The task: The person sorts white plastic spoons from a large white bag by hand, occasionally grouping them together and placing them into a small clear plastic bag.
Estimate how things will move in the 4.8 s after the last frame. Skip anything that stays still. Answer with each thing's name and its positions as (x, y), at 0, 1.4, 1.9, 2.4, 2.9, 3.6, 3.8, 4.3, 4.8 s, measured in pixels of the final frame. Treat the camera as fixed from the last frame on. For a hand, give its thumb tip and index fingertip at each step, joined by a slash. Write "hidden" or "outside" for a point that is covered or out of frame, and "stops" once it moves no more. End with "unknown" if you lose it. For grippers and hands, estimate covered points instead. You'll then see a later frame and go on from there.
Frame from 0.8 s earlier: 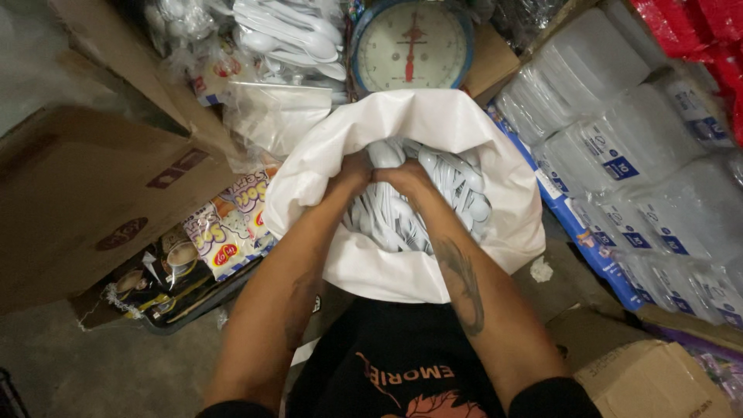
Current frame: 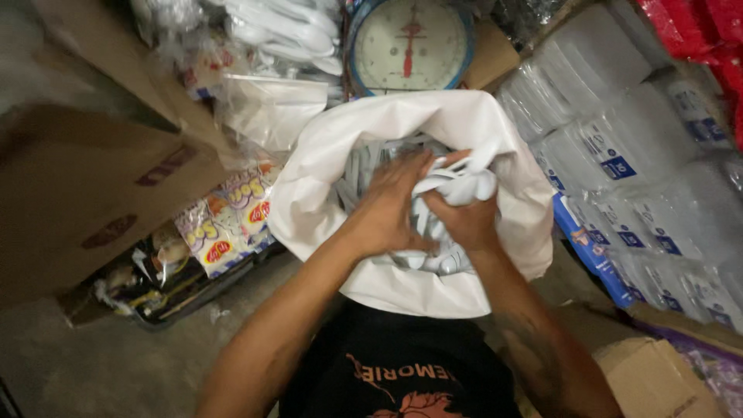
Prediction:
bunch of white plastic spoons: (462, 183) (399, 169) (423, 191) (469, 184) (439, 207) (429, 199) (431, 196) (451, 193) (418, 188)
small bunch of white plastic spoons: hidden hidden hidden (407, 183) (375, 179) (380, 182) (386, 185) (394, 186) hidden
left hand: (428, 242)/(432, 152) (423, 189)/(417, 165) (427, 213)/(428, 165) (428, 208)/(429, 172) (413, 186)/(409, 167) (413, 191)/(408, 184) (417, 201)/(413, 191) (423, 204)/(416, 187) (429, 211)/(431, 172)
right hand: (417, 201)/(443, 156) (418, 247)/(441, 170) (417, 204)/(438, 154) (481, 176)/(498, 153) (441, 202)/(428, 188) (401, 218)/(407, 172) (412, 212)/(414, 170) (434, 184)/(437, 170) (400, 179)/(411, 167)

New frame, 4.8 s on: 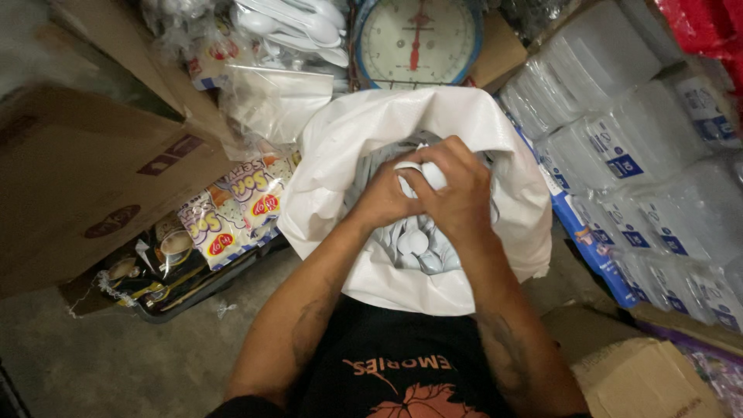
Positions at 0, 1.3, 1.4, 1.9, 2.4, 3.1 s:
bunch of white plastic spoons: (423, 179) (463, 215) (451, 210) (424, 213) (451, 228) (475, 191)
left hand: (433, 203)/(435, 163) (422, 226)/(440, 217) (414, 224)/(430, 213) (404, 223)/(442, 156) (416, 220)/(410, 197) (426, 208)/(419, 199)
right hand: (405, 169)/(416, 157) (434, 237)/(449, 212) (423, 238)/(446, 205) (412, 233)/(432, 194) (419, 229)/(434, 198) (424, 201)/(442, 172)

